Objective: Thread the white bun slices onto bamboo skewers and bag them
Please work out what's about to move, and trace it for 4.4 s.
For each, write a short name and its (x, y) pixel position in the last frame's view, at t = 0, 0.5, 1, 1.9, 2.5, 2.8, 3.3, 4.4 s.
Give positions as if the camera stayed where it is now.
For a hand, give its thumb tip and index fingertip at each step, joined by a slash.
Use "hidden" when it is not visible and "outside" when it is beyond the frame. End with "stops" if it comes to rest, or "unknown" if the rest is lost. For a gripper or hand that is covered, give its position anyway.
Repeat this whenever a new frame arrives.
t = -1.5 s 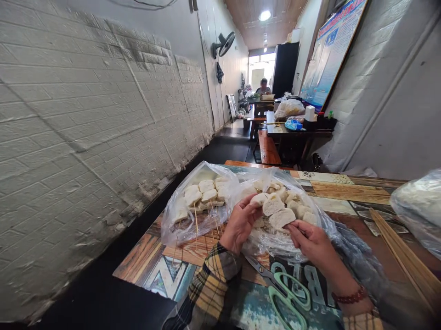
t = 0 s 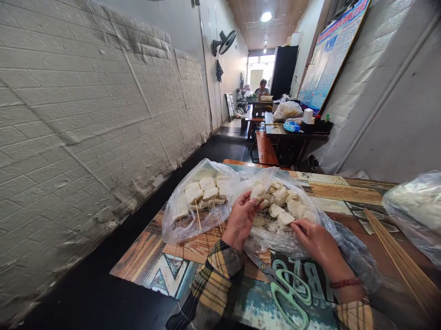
white bun slice: (258, 192) (257, 199) (254, 197) (261, 199) (264, 199) (264, 201) (266, 202) (260, 201)
green-handled scissors: (280, 281) (279, 279) (307, 304) (288, 231) (289, 233) (288, 235) (290, 235) (300, 251)
left hand: (258, 199)/(252, 193) (258, 200)/(256, 199) (258, 201)/(256, 192) (263, 202)/(260, 193) (268, 204)/(263, 195) (269, 204)/(265, 197) (268, 205)/(265, 197) (261, 203)/(261, 194)
right hand: (293, 225)/(291, 229) (288, 294)/(275, 273) (316, 322)/(303, 289) (286, 250)/(287, 226) (286, 248)/(284, 223) (285, 243)/(282, 222) (287, 247)/(286, 225) (300, 261)/(294, 242)

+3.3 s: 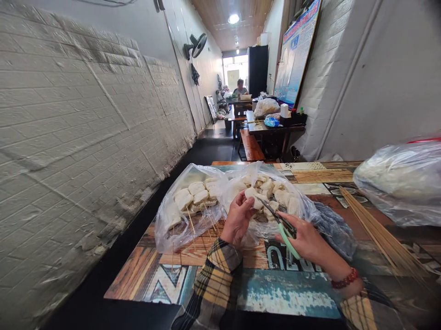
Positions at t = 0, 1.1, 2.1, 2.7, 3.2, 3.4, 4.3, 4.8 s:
bamboo skewer with bun slices: (271, 205) (271, 205) (269, 207) (266, 201) (270, 200) (268, 201) (261, 212) (262, 211)
white bun slice: (253, 196) (248, 196) (246, 196) (241, 193) (243, 196) (245, 197) (241, 192) (242, 192)
green-handled scissors: (280, 223) (290, 235) (287, 261) stops
left hand: (255, 198)/(252, 192) (249, 198)/(249, 190) (244, 195)/(238, 194) (240, 194)/(236, 193) (245, 197)/(239, 193) (249, 196)/(246, 193) (240, 193)/(234, 193) (240, 193)/(235, 194)
right hand: (278, 234)/(275, 214) (291, 244)/(284, 229) (283, 215)/(282, 219) (274, 213)/(273, 217) (278, 212)/(280, 221) (276, 213)/(278, 222) (270, 224)/(270, 232) (270, 223)/(270, 231)

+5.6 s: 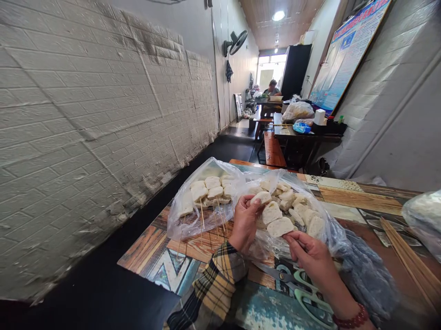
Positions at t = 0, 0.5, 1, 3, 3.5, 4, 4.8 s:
white bun slice: (262, 198) (264, 200) (267, 201) (267, 204) (269, 204) (264, 201) (267, 199)
left hand: (261, 199)/(254, 198) (264, 201)/(258, 200) (266, 201)/(261, 200) (270, 205)/(271, 198) (272, 206)/(273, 200) (265, 201)/(266, 195) (271, 203)/(270, 197)

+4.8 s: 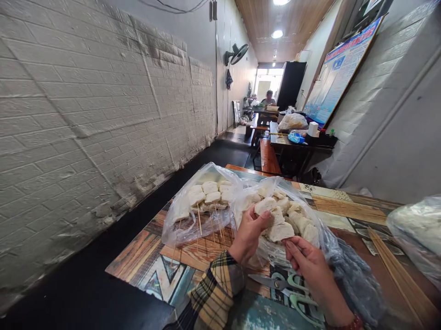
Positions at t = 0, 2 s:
right hand: (284, 241)/(282, 248) (281, 242)/(274, 240)

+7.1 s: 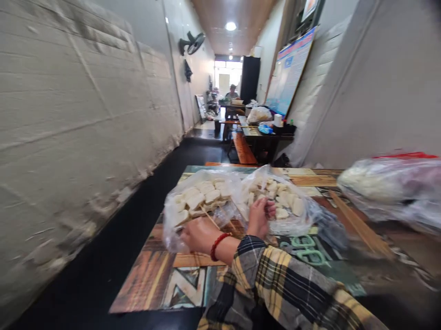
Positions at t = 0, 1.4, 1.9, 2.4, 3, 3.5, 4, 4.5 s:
bare bamboo skewer: hidden hidden (359, 217) (371, 227) (317, 201) (315, 201) (309, 201) (305, 200)
clear plastic bag of loose bun slices: (274, 199) (274, 199) (274, 199) (274, 199) (274, 199) (272, 201) (273, 199) (303, 205)
left hand: (267, 198)/(270, 199) (275, 195)/(274, 195) (270, 196)/(269, 195) (270, 196)/(269, 196) (267, 196)/(263, 187) (259, 173)/(259, 172) unknown
right hand: (176, 238)/(181, 233) (361, 226)/(362, 229) (366, 233)/(375, 240) (374, 215)/(367, 212) (314, 181)/(310, 191) (313, 185)/(308, 193) (309, 186)/(300, 195) unknown

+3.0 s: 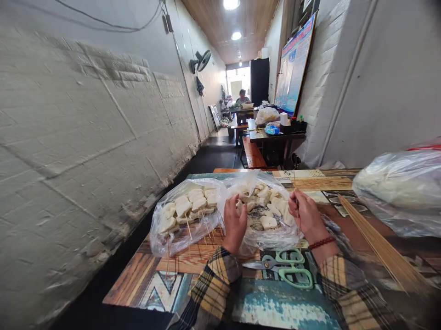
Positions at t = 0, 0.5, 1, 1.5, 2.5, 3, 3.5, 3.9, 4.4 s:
bare bamboo skewer: (298, 211) (300, 211) (295, 210) (292, 209) (287, 208) (287, 212) (288, 206) (289, 210) (295, 226)
clear plastic bag of loose bun slices: (262, 208) (259, 209) (258, 208) (276, 217) (269, 204) (261, 217) (261, 219) (265, 211) (267, 208)
left hand: (245, 205)/(242, 196) (244, 181)/(244, 179) unknown

